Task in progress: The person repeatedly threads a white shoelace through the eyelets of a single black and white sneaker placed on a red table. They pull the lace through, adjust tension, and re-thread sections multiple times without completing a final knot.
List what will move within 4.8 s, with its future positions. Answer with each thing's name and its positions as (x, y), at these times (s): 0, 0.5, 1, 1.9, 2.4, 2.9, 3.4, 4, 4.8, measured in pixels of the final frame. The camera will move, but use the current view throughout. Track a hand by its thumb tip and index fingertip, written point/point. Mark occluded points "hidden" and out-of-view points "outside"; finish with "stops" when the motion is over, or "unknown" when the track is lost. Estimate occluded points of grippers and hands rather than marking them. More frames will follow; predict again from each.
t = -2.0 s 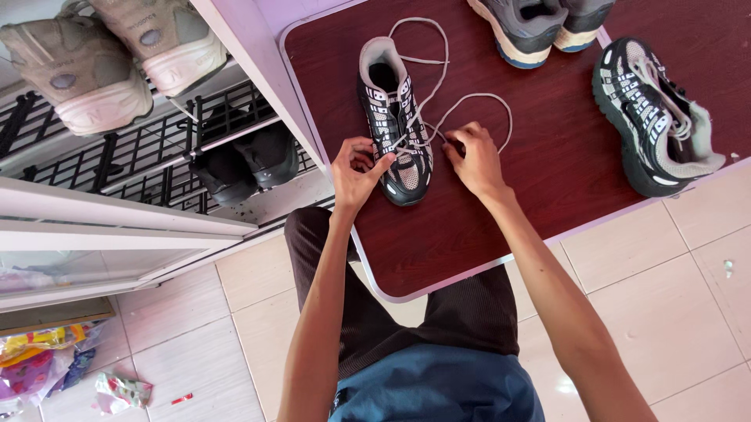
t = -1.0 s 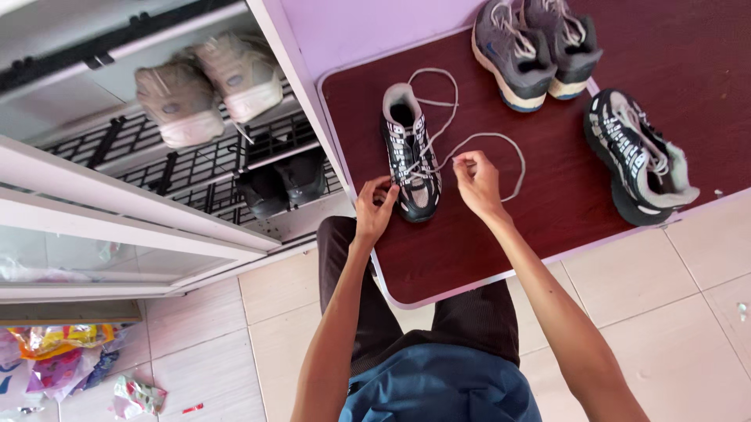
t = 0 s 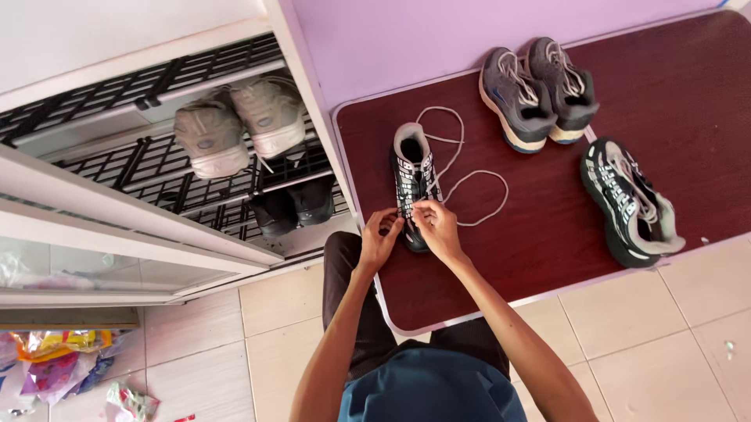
black and white sneaker: (414, 184) (413, 183) (412, 172) stops
left hand: (401, 219)/(395, 210) (401, 215)/(395, 206) (405, 201)/(399, 186) (400, 203)/(404, 184) stops
right hand: (413, 211)/(413, 206) (426, 194)/(426, 185) (417, 194)/(419, 191) (415, 191)/(417, 191) (415, 193)/(417, 193) (414, 191)/(416, 191) (415, 193)/(417, 193) (415, 194)/(418, 194) (411, 187)/(417, 186)

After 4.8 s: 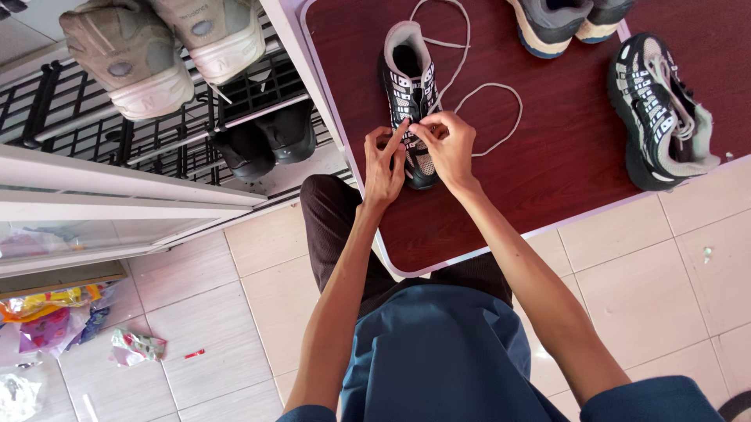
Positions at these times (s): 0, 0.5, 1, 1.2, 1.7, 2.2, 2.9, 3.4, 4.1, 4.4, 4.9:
black and white sneaker: (410, 103) (411, 106) (409, 105) (409, 106) (417, 105) (418, 110) (431, 143) (432, 152) (430, 144) (429, 144) (435, 140)
white shoelace: (433, 108) (432, 139) (431, 137) (433, 137) (437, 127) (425, 130) (433, 165) (431, 177) (436, 167) stops
left hand: (402, 146)/(407, 123) (405, 144)/(403, 125) (406, 142)/(402, 122) (408, 143)/(404, 122) (416, 119)/(410, 112) (402, 113)/(401, 116) (403, 145)/(403, 146) (401, 103)/(403, 105) (420, 146)/(416, 147) (389, 128)/(389, 135) (398, 129)/(401, 132)
right hand: (415, 124)/(422, 123) (423, 123)/(412, 116) (422, 111)/(419, 110) (428, 105)/(422, 107) (417, 86)/(415, 85) (430, 134)/(432, 103) (465, 146)/(463, 138) (424, 152)/(422, 146) (440, 123)/(437, 113) (454, 124)/(440, 113) (445, 128)/(447, 111)

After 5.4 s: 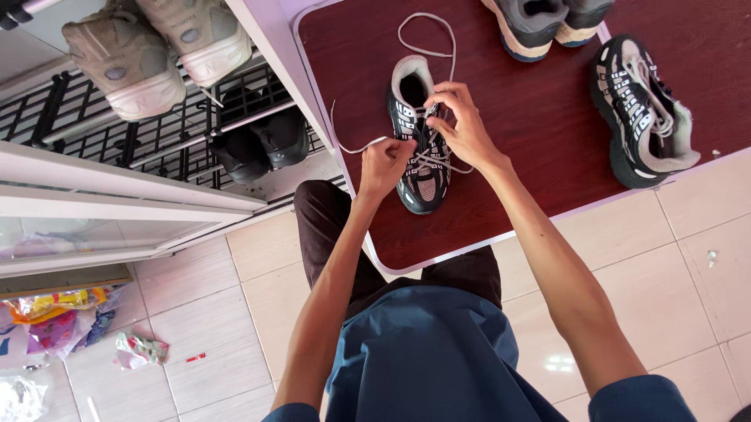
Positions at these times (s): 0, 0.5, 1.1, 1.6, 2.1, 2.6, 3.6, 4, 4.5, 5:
white shoelace: (427, 156) (420, 155) (418, 155) (416, 153) (418, 153) (419, 150) (418, 148) (423, 150) (421, 147) (420, 141)
left hand: (410, 144)/(407, 147) (387, 127)/(386, 131) (385, 130)/(385, 136) (391, 128)/(390, 129) (405, 134)/(402, 134) (413, 139)/(410, 139) (406, 137)/(401, 137) (413, 138)/(409, 132) (403, 135)/(400, 135) (385, 148)/(385, 147)
right hand: (426, 122)/(425, 106) (425, 124)/(424, 107) (424, 123)/(423, 102) (428, 126)/(426, 99) (427, 124)/(426, 98) (428, 124)/(428, 96) (436, 129)/(434, 105) (433, 141)/(436, 133) (438, 129)/(439, 126) (439, 133)/(437, 132)

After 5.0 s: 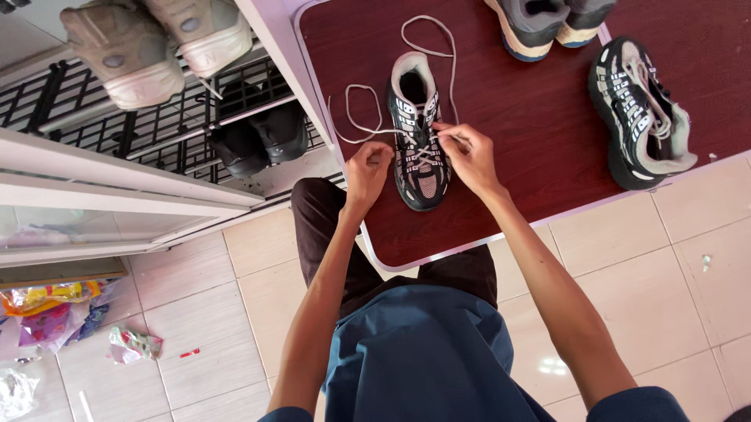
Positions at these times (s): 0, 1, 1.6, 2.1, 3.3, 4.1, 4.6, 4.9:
white shoelace: (422, 144) (370, 133) (434, 156) stops
left hand: (388, 150)/(388, 150) (350, 151)/(354, 146) (425, 165)/(418, 163) (412, 170)/(406, 167) (427, 138)/(427, 120) stops
right hand: (442, 136)/(440, 136) (370, 143)/(368, 141) (483, 116)/(468, 110) (480, 117)/(470, 118) (449, 130)/(444, 123) (441, 147)/(443, 148) (439, 145)/(441, 150) (437, 142)/(441, 146)

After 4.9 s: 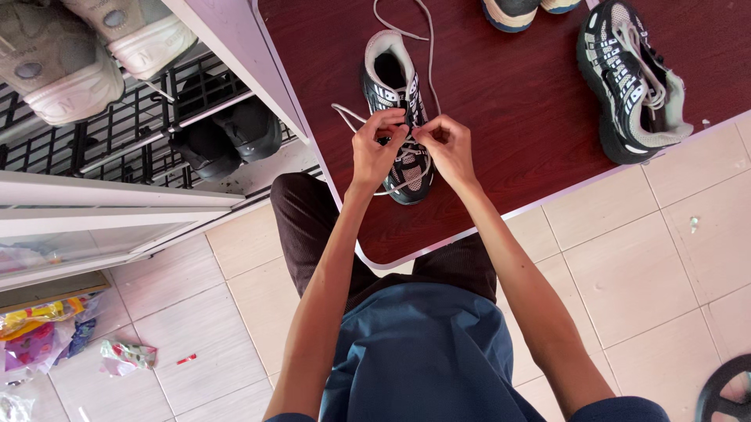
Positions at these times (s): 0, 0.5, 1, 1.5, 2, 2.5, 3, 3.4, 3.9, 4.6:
white shoelace: (412, 147) (412, 147) (414, 144) (412, 142) (401, 134) (400, 136) (403, 137) (405, 128) (408, 127) (410, 124)
left hand: (405, 128)/(400, 111) (405, 126)/(402, 112) (403, 124)/(404, 113) (338, 120)/(345, 112) (348, 148)/(345, 136) (356, 160)/(353, 152) (358, 165)/(356, 158) (362, 154)/(358, 144) (376, 134)/(370, 121) (395, 148)/(376, 127)
right hand: (415, 131)/(419, 135) (412, 134)/(420, 130) (414, 129)/(419, 119) (413, 120)/(418, 118) (423, 80)/(422, 79) (406, 116)/(410, 114) (410, 111)/(413, 112) (423, 98)/(426, 95) (423, 101)/(423, 102) (429, 97)/(429, 100)

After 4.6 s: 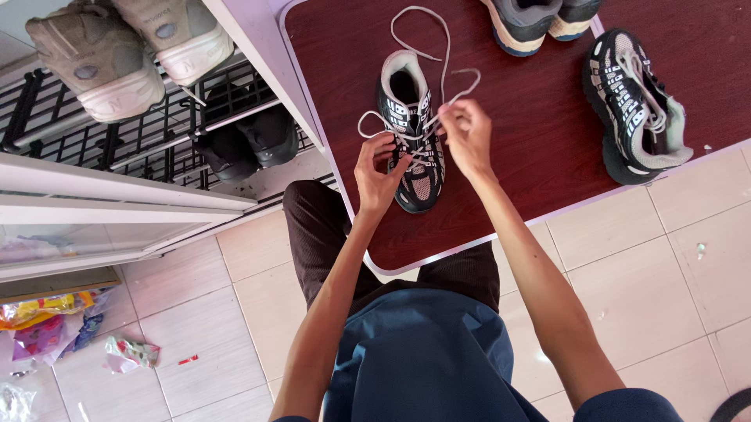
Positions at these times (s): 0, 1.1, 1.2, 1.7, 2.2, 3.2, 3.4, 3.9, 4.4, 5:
black and white sneaker: (411, 131) (411, 129) (411, 128) (411, 128) (412, 129) (411, 128) (409, 127) (401, 122) (395, 121) (392, 123)
white shoelace: (424, 134) (423, 131) (425, 130) (423, 133) (421, 134) (425, 125) (422, 114) (416, 104) (411, 100) (401, 102)
left hand: (409, 156)/(392, 135) (405, 160)/(395, 145) (405, 160)/(395, 146) (405, 158)/(388, 140) (406, 159)/(386, 134) (404, 159)/(392, 136) (403, 156)/(395, 134) (390, 151)/(388, 132) (382, 150)/(384, 132) (380, 151)/(385, 133)
right hand: (443, 109)/(442, 111) (445, 110)/(445, 111) (452, 107)/(453, 108) (441, 113)/(442, 113) (430, 122)/(431, 121) (436, 107)/(438, 108) (418, 123)/(422, 122) (415, 114)/(417, 117) (409, 116)/(408, 114) (400, 114)/(403, 113)

